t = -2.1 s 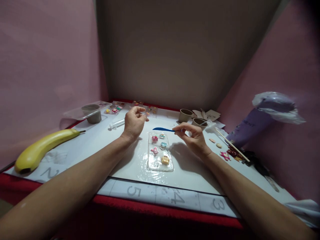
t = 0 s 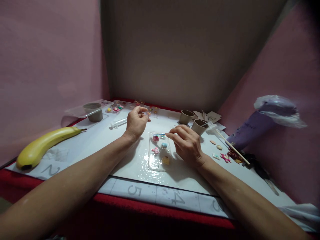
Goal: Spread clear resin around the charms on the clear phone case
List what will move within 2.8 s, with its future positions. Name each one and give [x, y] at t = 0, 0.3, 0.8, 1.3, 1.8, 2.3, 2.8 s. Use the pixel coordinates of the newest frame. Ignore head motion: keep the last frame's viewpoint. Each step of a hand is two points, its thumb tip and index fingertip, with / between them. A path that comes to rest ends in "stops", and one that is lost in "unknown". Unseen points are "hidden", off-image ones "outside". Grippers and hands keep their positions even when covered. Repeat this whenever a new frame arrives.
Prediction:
blue plastic spatula: [161, 135] [162, 135] [164, 136] [163, 135] [164, 135] [166, 132] [167, 130]
right hand: [173, 135]/[166, 137] [174, 135]/[166, 138] [178, 136]/[170, 139] [176, 136]/[169, 138] [177, 136]/[171, 138] [179, 132]/[174, 133] [178, 130]/[176, 128]

